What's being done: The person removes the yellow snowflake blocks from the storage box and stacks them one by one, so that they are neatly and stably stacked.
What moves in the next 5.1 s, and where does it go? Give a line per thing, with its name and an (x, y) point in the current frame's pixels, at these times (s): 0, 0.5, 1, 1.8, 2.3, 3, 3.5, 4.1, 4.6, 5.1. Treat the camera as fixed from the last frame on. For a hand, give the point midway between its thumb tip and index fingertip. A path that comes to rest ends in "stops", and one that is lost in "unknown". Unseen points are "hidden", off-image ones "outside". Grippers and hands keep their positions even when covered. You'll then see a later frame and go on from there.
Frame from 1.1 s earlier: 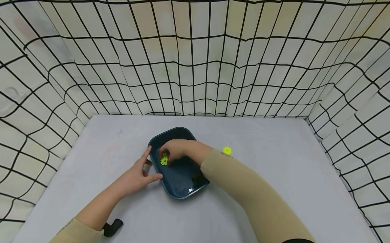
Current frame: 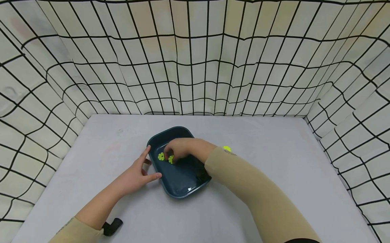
yellow snowflake block: (171, 159) (174, 158) (175, 151) (190, 139) (212, 140) (227, 146) stops
right hand: (162, 162) (164, 157) (165, 150) (180, 138) (203, 138) (218, 144) stops

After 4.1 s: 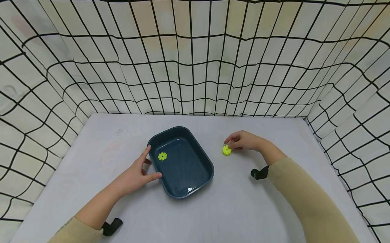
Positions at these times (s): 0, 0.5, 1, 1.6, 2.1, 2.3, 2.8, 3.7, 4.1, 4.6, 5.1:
right hand: (218, 145) (219, 146) (219, 146) (217, 151) (217, 152) (217, 151) (219, 150) (219, 150) (218, 146) (212, 140) (198, 138)

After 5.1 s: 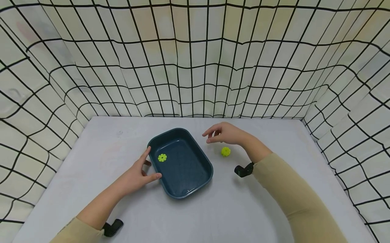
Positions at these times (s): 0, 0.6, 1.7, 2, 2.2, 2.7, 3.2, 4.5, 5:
yellow snowflake block: (162, 158) (162, 158) (162, 158) (162, 158) (162, 158) (164, 159) (166, 161) (173, 164) (176, 156)
right hand: (197, 139) (176, 140) (157, 155) (156, 157) (154, 158) (156, 158) (160, 161) (165, 161) (168, 152)

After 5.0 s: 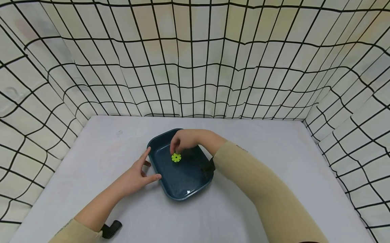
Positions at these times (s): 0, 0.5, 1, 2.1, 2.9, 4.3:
yellow snowflake block: (176, 157) (185, 147) (209, 141) (227, 151) stops
right hand: (168, 153) (177, 142) (201, 137) (219, 146) (219, 146) (217, 153)

